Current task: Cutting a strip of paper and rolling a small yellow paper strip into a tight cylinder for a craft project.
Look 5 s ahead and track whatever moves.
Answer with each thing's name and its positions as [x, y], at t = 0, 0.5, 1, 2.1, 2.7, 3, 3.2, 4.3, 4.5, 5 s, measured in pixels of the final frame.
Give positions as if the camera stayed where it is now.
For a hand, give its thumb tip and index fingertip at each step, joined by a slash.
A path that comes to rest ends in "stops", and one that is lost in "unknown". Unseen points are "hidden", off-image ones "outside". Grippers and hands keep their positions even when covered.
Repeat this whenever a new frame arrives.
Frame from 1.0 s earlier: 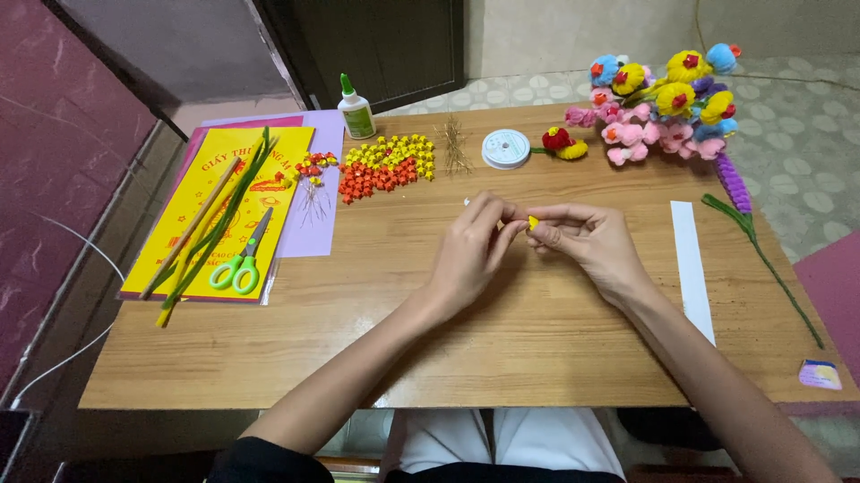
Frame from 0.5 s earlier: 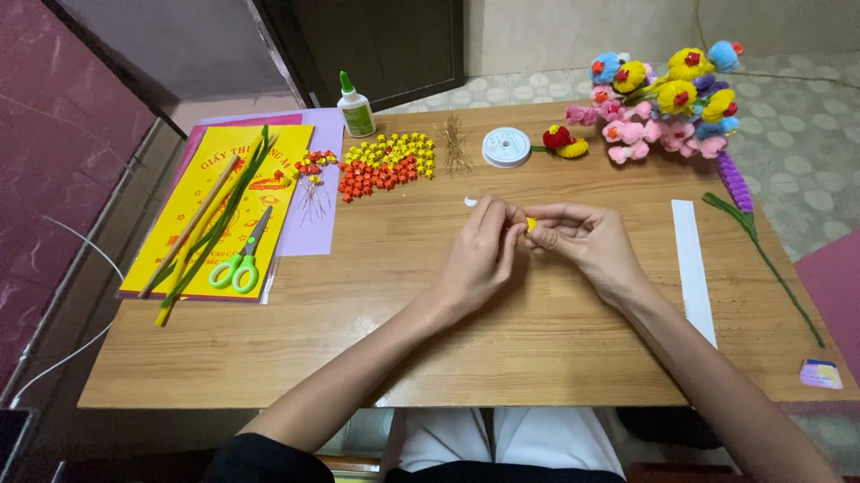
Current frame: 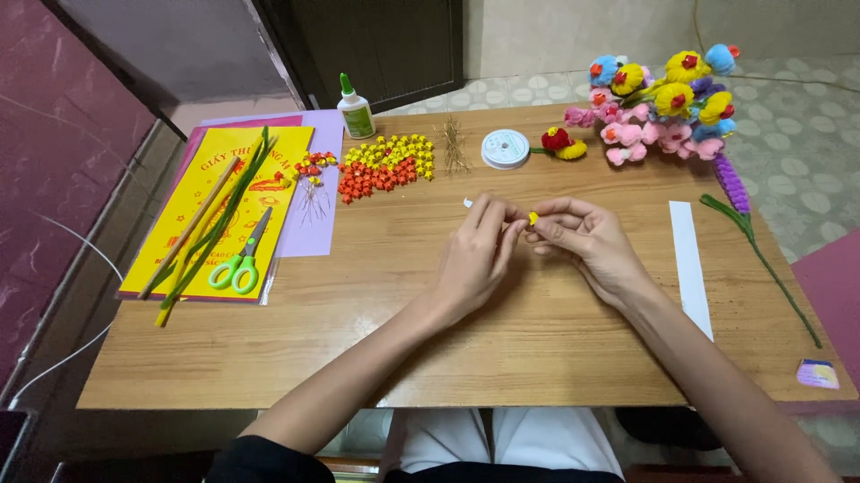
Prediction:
small yellow folded paper piece: [532, 217] [534, 222] [531, 228] [534, 224] [532, 220] [532, 221] [530, 222] [524, 236] [524, 234] [487, 216]
left hand: [522, 221]/[519, 222] [525, 224]/[520, 226] [520, 228]/[518, 231] [525, 228]/[521, 229] [528, 229]/[525, 229] [521, 225]/[520, 218] [524, 223]/[521, 227] [470, 257]/[478, 247] [468, 254]/[474, 243] [415, 247]/[421, 238]
right hand: [539, 223]/[536, 209] [537, 226]/[535, 213] [535, 230]/[531, 216] [537, 229]/[535, 214] [533, 229]/[529, 209] [533, 228]/[528, 206] [534, 231]/[531, 213] [525, 247]/[522, 224] [526, 249]/[525, 218] [494, 228]/[489, 209]

